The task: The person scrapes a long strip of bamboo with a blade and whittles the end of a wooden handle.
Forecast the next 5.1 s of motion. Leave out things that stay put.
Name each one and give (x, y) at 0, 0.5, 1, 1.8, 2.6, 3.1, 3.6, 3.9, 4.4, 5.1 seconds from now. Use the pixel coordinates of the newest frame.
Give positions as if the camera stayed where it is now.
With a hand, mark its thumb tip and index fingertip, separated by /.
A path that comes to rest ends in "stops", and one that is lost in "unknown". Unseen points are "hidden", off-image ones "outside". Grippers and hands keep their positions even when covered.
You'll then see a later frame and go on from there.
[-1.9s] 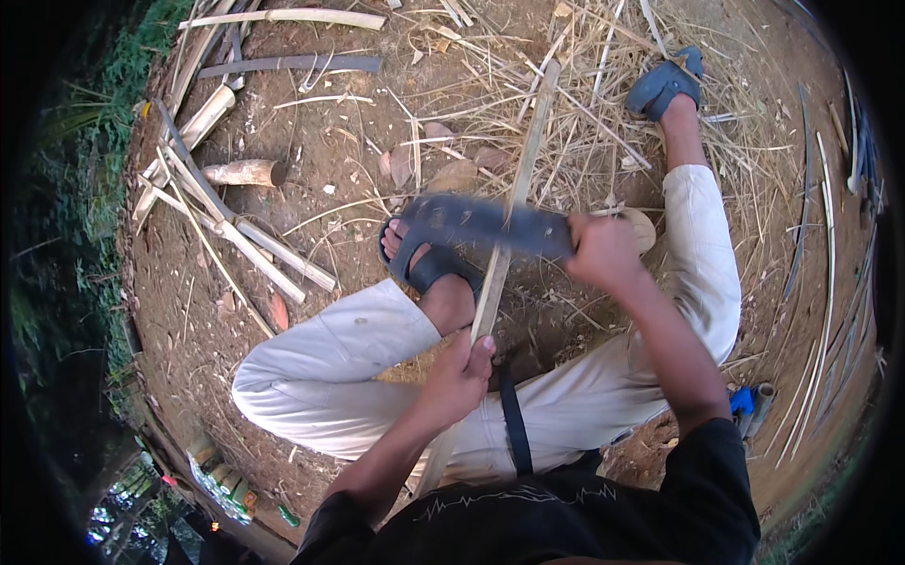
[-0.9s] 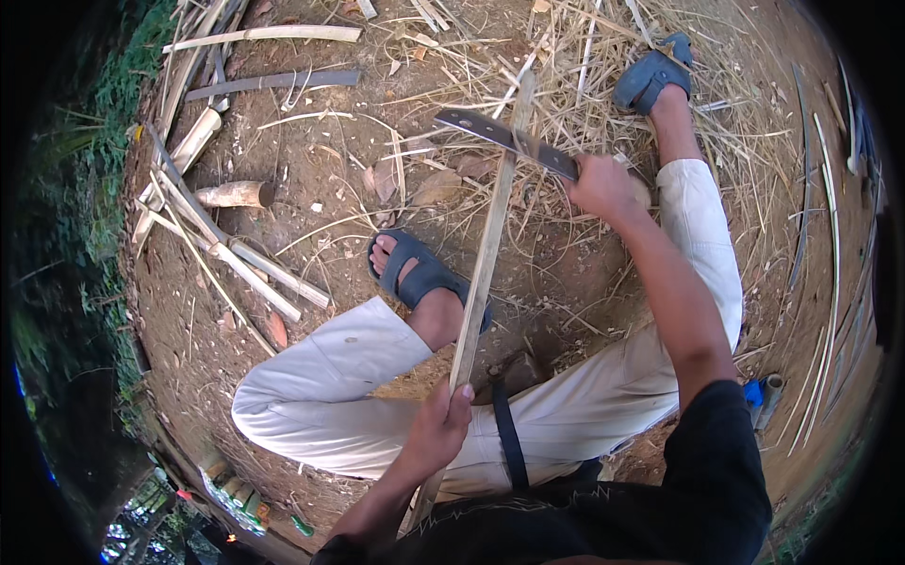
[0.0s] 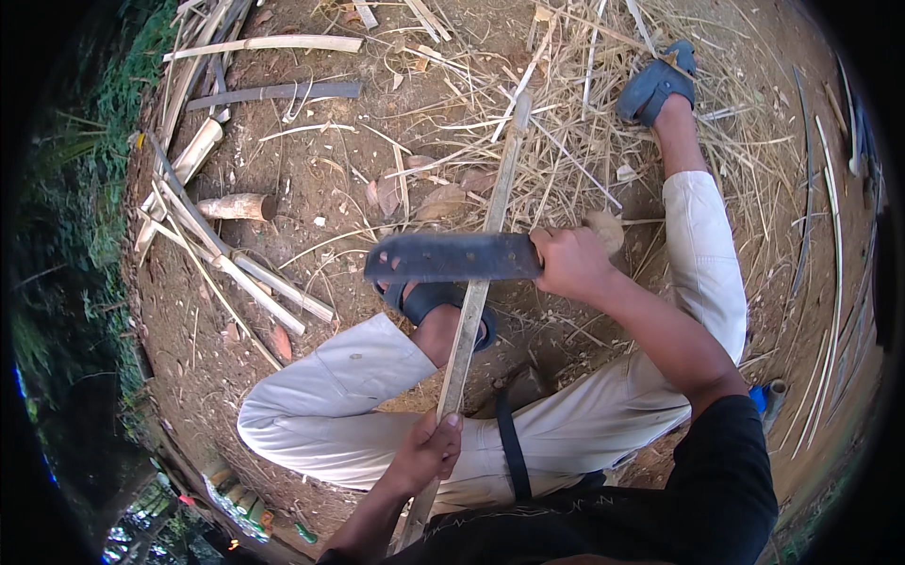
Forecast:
long bamboo strip: (470, 318) (481, 303) (475, 303) (473, 296) (476, 301) (474, 301) (464, 330) (431, 383) (445, 348) (77, 232)
broad machete with wooden handle: (492, 257) (539, 152) (560, 136) (529, 143) (528, 185) (544, 147) (590, 145) (586, 170) (569, 202) (569, 202)
left hand: (455, 417)/(457, 437) (469, 413)/(463, 433) (463, 409)/(457, 427) (445, 399)/(455, 421) (446, 397)/(459, 429) (426, 388)/(457, 429) (385, 398)/(442, 433) (359, 433)/(438, 435) (443, 434)/(462, 399) (47, 272)/(113, 255)
right hand: (544, 246)/(550, 232) (563, 188)/(575, 183) (574, 175)/(586, 168) (550, 177)/(564, 174) (579, 190)/(585, 185) (570, 181)/(579, 174) (582, 163)/(600, 169) (583, 197)/(605, 199) (436, 419)/(418, 391) (380, 447)/(366, 385)

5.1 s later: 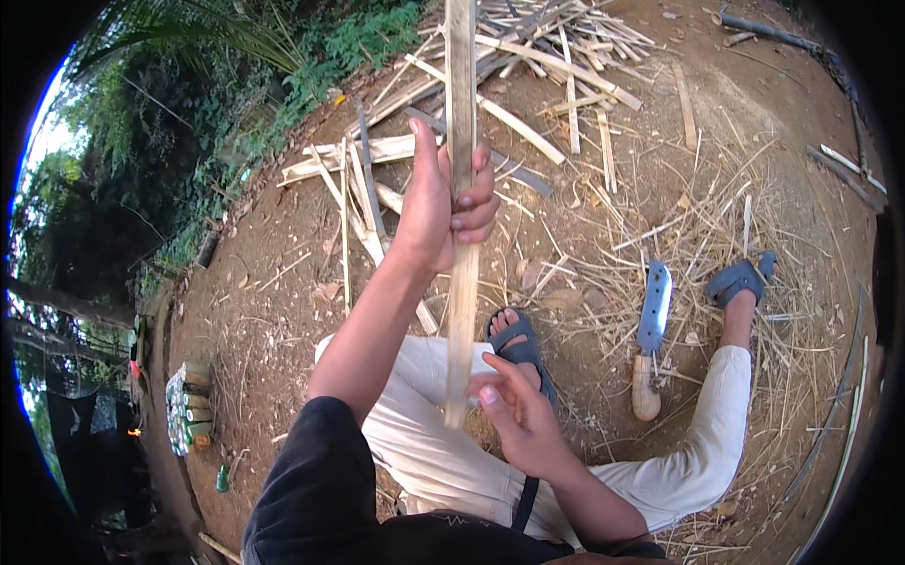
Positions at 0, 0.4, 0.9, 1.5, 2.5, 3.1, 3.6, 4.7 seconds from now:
long bamboo strip: (461, 141) (482, 119) (479, 190) (494, 197) (439, 258) (540, 295) (581, 329) (546, 361)
broad machete with wooden handle: (651, 333) (651, 333) (651, 333) (651, 333) (651, 333) (644, 332) (652, 336) (638, 316)
left hand: (406, 126)/(471, 172) (397, 149)/(490, 132) (335, 115)/(376, 132) (319, 133)/(364, 117) (242, 176)/(218, 174) (466, 375)/(451, 392) (469, 430)/(455, 438) (419, 460)/(405, 467)
right hand: (485, 394)/(493, 358) (530, 333)/(537, 335) (559, 387)/(571, 418) (581, 384)/(591, 411) (677, 372)/(680, 353) (631, 373)/(651, 362) (640, 372)/(661, 362) (643, 358)/(655, 352)

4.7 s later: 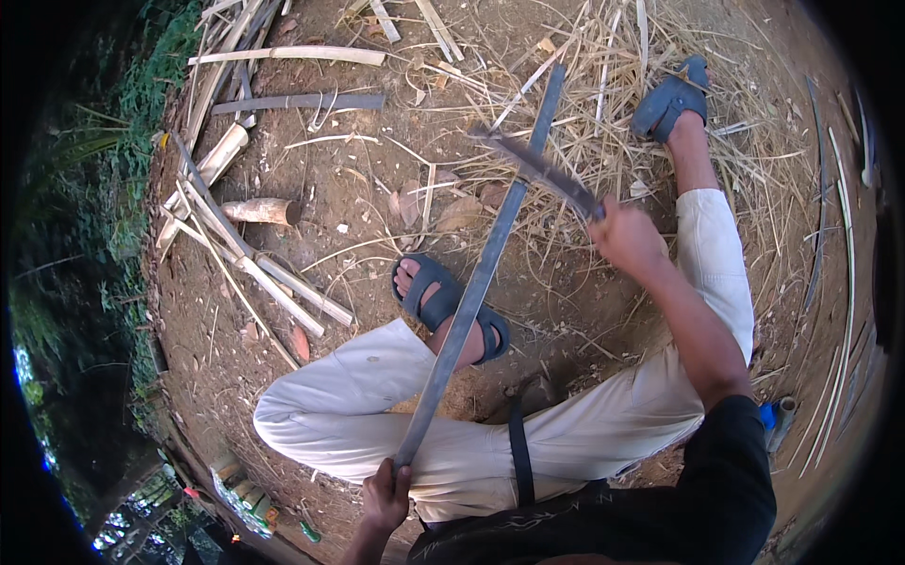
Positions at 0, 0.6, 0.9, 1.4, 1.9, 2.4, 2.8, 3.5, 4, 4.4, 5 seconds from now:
long bamboo strip: (478, 290) (482, 290) (486, 276) (492, 300) (502, 310) (512, 332) (510, 361) (492, 382) (509, 370) (505, 348) (505, 329)
broad machete with wooden handle: (563, 186) (581, 176) (504, 302) (491, 411) (491, 424) (476, 469) (464, 507) (467, 498) (536, 353) (540, 313) (544, 279)
left hand: (406, 466)/(399, 476) (411, 469)/(402, 479) (412, 475)/(404, 478) (431, 487)/(422, 494) (440, 490)/(433, 496) (459, 502)/(456, 498) (461, 527)/(464, 510) (464, 512)/(452, 505) (466, 504)/(458, 508) (456, 501)/(449, 503) (448, 498)/(442, 499)
right hand: (591, 238)/(604, 224) (596, 225)/(609, 213) (558, 331)/(569, 309) (564, 396)/(571, 380) (567, 407)/(576, 391) (546, 471)/(552, 445) (539, 513)/(546, 490) (581, 464)/(575, 459) (623, 373)/(630, 357) (619, 335)/(630, 314) (610, 273)/(620, 256)

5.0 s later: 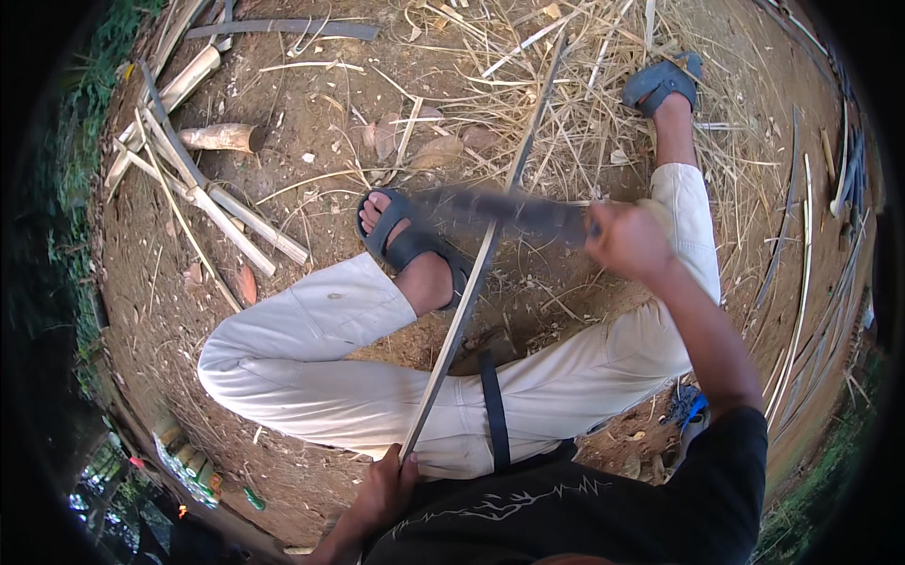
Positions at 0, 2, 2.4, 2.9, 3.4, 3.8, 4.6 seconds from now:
long bamboo strip: (478, 274) (446, 259) (440, 242) (429, 253) (423, 257) (346, 190) (374, 81)
broad machete with wooden handle: (537, 219) (519, 196) (560, 115) (548, 139) (585, 103) (591, 121) (594, 163)
left hand: (415, 456)/(406, 458) (357, 457)/(339, 459) (354, 450)/(335, 454) (331, 452)/(312, 455) (322, 464)/(309, 469) (338, 419)/(365, 452) (433, 408)/(498, 407)
right hand: (593, 228)/(603, 213) (567, 220)/(579, 205) (586, 154)/(600, 147) (584, 160)/(596, 150) (594, 132)/(609, 136) (577, 161)/(582, 172) (442, 392)/(493, 345)

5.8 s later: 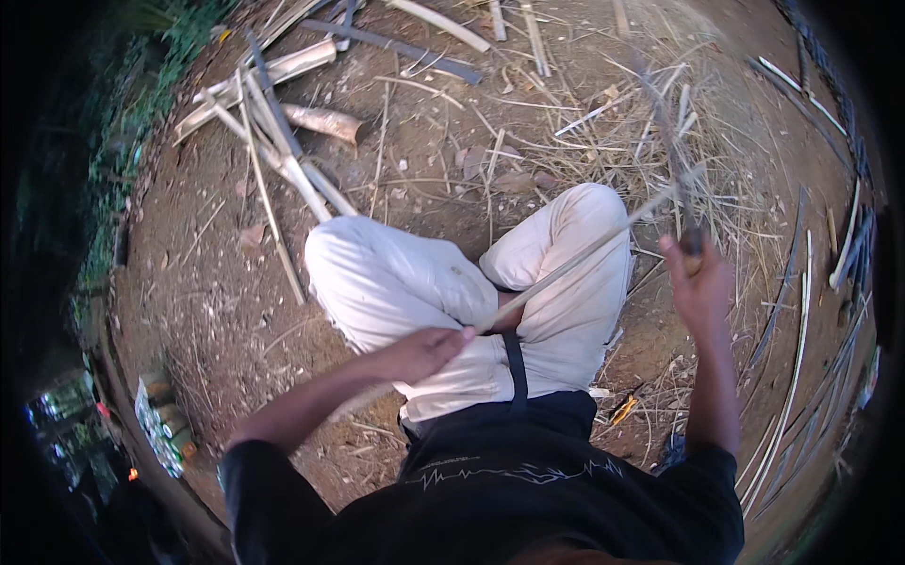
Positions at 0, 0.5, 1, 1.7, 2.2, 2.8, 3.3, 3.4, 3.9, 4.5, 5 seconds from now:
long bamboo strip: (520, 299) (579, 279) (555, 301) (547, 302) (543, 304) (540, 305) (538, 300) (536, 293) (552, 297) (538, 307) (546, 301)
broad machete with wooden handle: (682, 191) (557, 324) (571, 291) (599, 256) (649, 226) (640, 224) (684, 213) (671, 224) (626, 251) (650, 242) (617, 248)
left hand: (474, 331)/(452, 356) (553, 335)/(533, 355) (552, 328)/(537, 345) (508, 340)/(491, 380) (488, 357)/(471, 393) (485, 357)/(468, 392) (476, 358)/(467, 394) (477, 351)/(473, 389) (499, 335)/(496, 373) (464, 370)/(461, 404) (475, 372)/(471, 404)
right hand: (662, 251)/(680, 252) (590, 362)/(606, 340) (610, 312)/(621, 301) (628, 278)/(640, 273) (648, 256)/(655, 253) (648, 251)/(658, 246) (679, 240)/(685, 244) (668, 253)/(676, 256) (628, 290)/(639, 287) (653, 272)/(665, 270) (642, 270)/(652, 263)

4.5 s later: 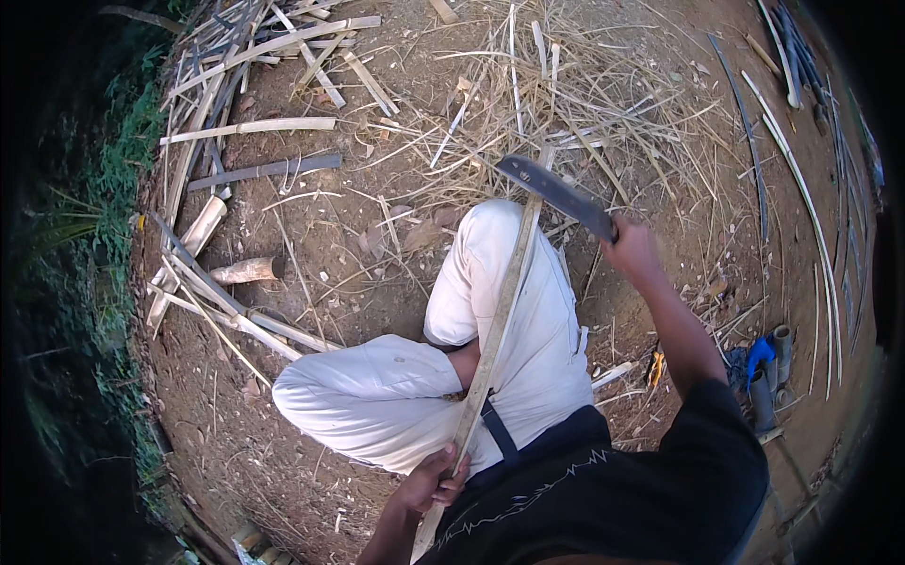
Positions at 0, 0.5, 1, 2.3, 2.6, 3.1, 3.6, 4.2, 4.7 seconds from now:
long bamboo strip: (491, 347) (495, 337) (493, 346) (491, 326) (346, 267) (150, 230) (234, 287) (394, 360) (486, 308)
broad machete with wooden handle: (580, 209) (546, 239) (552, 201) (605, 204) (581, 240) (540, 290) (540, 290) (540, 290) (574, 245)
left hand: (446, 440)/(460, 467) (457, 437)/(470, 463) (461, 434)/(472, 457) (449, 431)/(464, 453) (338, 367)/(380, 386) (183, 275)/(221, 257) (182, 384)/(132, 400) (340, 454)/(325, 451) (475, 393)/(462, 401)
right hand: (600, 236)/(612, 226) (586, 242)/(593, 229) (583, 221)/(591, 208) (613, 230)/(623, 231) (589, 271)/(601, 265) (389, 327)/(384, 313) (462, 290)/(452, 264) (543, 214)/(520, 190) (584, 297)/(596, 275)

